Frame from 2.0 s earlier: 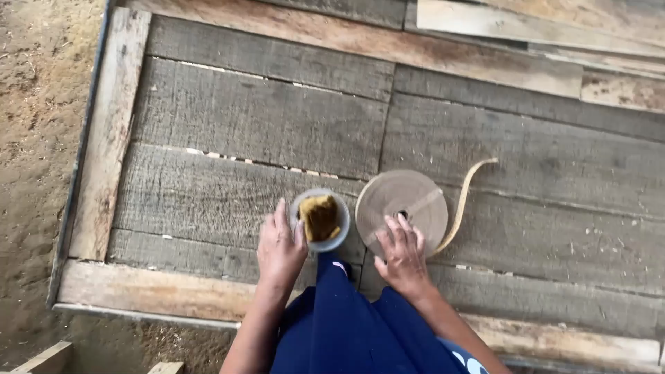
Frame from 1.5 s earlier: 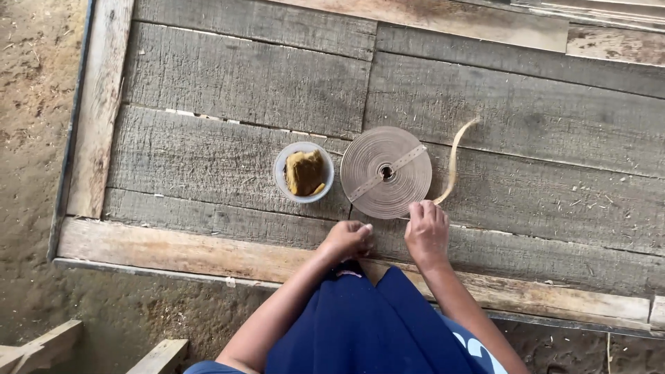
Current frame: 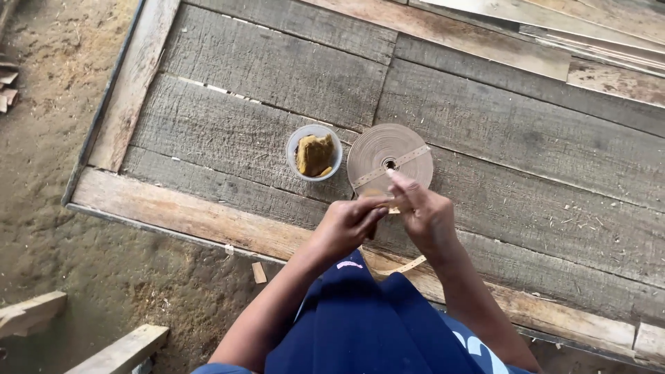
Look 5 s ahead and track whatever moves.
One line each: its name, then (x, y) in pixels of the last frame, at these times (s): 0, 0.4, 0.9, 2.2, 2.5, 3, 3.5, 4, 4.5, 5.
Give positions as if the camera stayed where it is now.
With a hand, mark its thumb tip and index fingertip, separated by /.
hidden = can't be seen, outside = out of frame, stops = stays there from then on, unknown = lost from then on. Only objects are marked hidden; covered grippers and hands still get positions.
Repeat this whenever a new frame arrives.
long strip of perforated paper tape: (389, 208) (360, 214) (372, 178) (349, 194) (318, 209) (319, 220) (281, 209) (252, 192) (213, 193) (219, 174)
left hand: (385, 212)/(395, 203) (322, 239)/(341, 261) (299, 205)/(291, 176) (264, 196)/(239, 163) (416, 229)/(415, 216) (370, 237)/(371, 234) (319, 210)/(321, 222) (246, 186)/(258, 180) (218, 168)/(215, 187) (228, 149)/(234, 169)
right hand: (387, 190)/(384, 174) (372, 185)/(367, 173) (553, 137)/(539, 135) (498, 198)/(497, 196) (426, 234)/(422, 209) (494, 185)/(489, 189) (321, 227)/(307, 183) (328, 118)/(335, 121) (290, 98)/(300, 101) (254, 153)/(242, 132)

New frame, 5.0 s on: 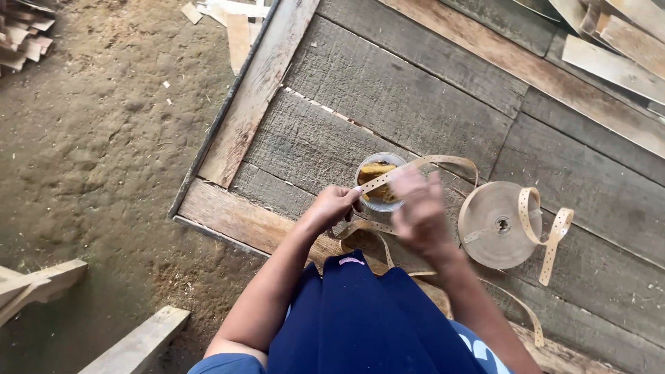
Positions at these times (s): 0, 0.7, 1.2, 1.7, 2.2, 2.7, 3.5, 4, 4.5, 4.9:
long strip of perforated paper tape: (369, 226) (370, 257) (395, 325) (404, 274) (352, 247) (307, 215) (326, 225) (312, 226) (319, 222) (323, 221)
left hand: (361, 190)/(362, 211) (345, 202)/(351, 239) (344, 272)/(378, 272) (392, 269)/(395, 264) (259, 142)/(269, 142) (204, 168)/(210, 135) (183, 263)/(197, 266) (201, 213)/(210, 178) (193, 207)/(214, 187) (192, 210)/(215, 195)
right hand: (394, 203)/(393, 183) (389, 213)/(371, 180) (383, 206)/(372, 190) (403, 137)/(408, 102) (275, 204)/(281, 186) (219, 196)/(226, 190) (222, 191)/(226, 195) (207, 188)/(207, 194) (208, 199)/(208, 204) (206, 204)/(207, 209)

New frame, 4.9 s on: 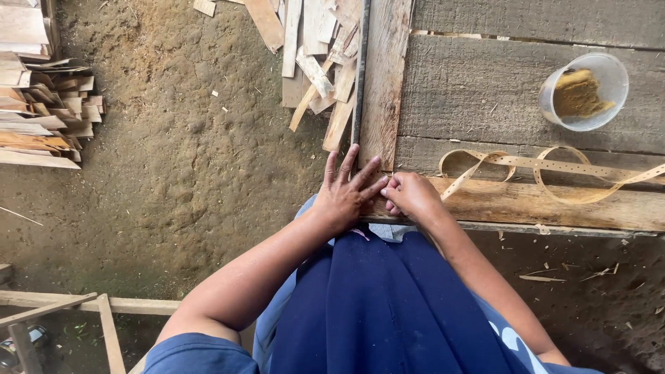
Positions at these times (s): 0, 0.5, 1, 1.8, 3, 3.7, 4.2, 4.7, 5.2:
long strip of perforated paper tape: (545, 165) (544, 166) (554, 165) (572, 173) (573, 162) (574, 155) (593, 143) (581, 150) (594, 132)
left hand: (371, 204)/(385, 181) (369, 204)/(384, 182) (401, 176)/(390, 157) (380, 181)/(345, 155) (397, 190)/(371, 166) (380, 188)/(377, 164) (416, 140)/(413, 107) (416, 142)/(410, 108) (427, 138)/(424, 102)
right hand: (386, 194)/(386, 197) (395, 201)/(398, 204) (405, 156)/(400, 157) (400, 166)/(406, 168) (381, 160)/(394, 155) (433, 107)/(435, 118) (518, 131)/(507, 134) (532, 165)/(509, 169) (564, 179)/(532, 171)

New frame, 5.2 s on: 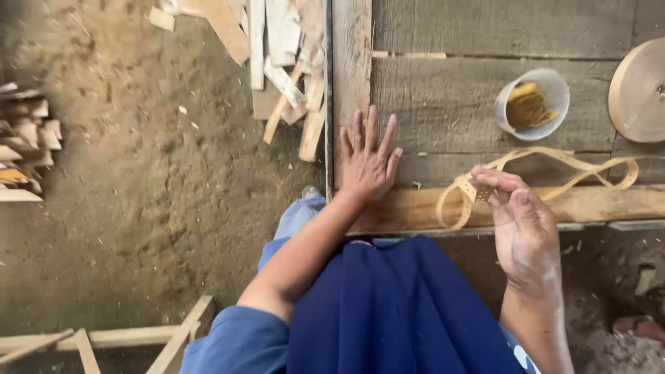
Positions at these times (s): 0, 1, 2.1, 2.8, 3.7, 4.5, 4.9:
long strip of perforated paper tape: (540, 152) (580, 131) (546, 128) (475, 37) (463, 59) outside outside
left hand: (399, 152)/(393, 118) (464, 95)/(469, 28) (495, 107)/(498, 93) outside outside outside outside
right hand: (520, 193)/(493, 187) (467, 100)/(462, 87) (587, 76)/(586, 77) outside outside outside outside

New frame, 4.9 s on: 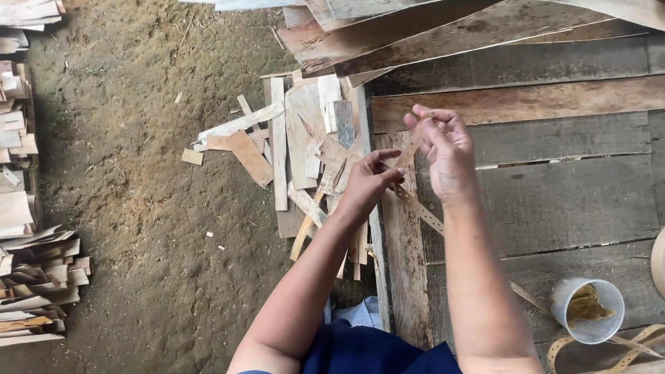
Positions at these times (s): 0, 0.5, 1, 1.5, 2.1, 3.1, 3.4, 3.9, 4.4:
long strip of perforated paper tape: (525, 294) (507, 282) (511, 282) (510, 282) (514, 290) (514, 298) (506, 316) outside outside
left hand: (404, 172)/(398, 153) (383, 164)/(380, 157) (381, 162)/(377, 157) (386, 164)/(380, 156) (406, 198)/(400, 183) (386, 207)/(402, 183) (389, 229)/(385, 196) (420, 285)/(465, 263) (455, 371)/(504, 352)
right hand: (428, 120)/(430, 118) (398, 126)/(405, 122) (396, 124)/(426, 109) (383, 134)/(425, 111) (380, 146)/(428, 108) (433, 97)/(442, 66) (418, 210)/(402, 205) (451, 290)/(445, 287) outside

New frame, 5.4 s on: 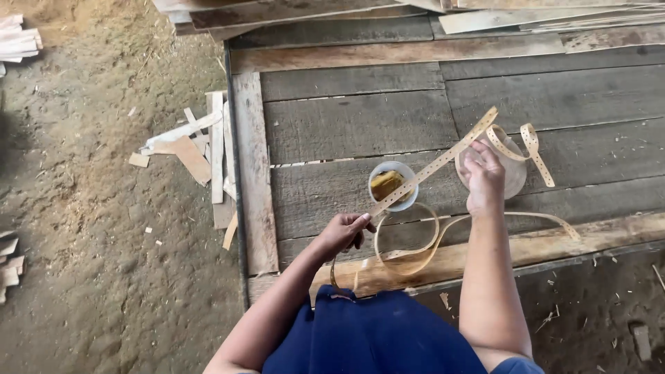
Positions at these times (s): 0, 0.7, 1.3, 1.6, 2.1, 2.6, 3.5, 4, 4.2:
clear plastic cup with yellow sponge: (393, 186) (393, 186) (393, 186) (393, 186) (393, 186) (393, 186) (400, 189) (550, 194) (577, 191)
long strip of perforated paper tape: (416, 244) (396, 263) (400, 263) (396, 252) (417, 267) (415, 244) (471, 227) stops
left hand: (367, 214)/(373, 229) (381, 200)/(385, 215) (383, 229)/(392, 259) (365, 229)/(382, 238) (466, 242)/(468, 258) (537, 221)/(535, 195) (385, 198)/(382, 191) (529, 191)/(527, 185) (562, 192)/(558, 186)
right hand: (466, 161)/(471, 146) (396, 217)/(377, 195) (405, 218)/(378, 195) (410, 215)/(387, 187) (472, 206)/(418, 206) (584, 100)/(563, 97) (636, 180)/(631, 174) outside outside

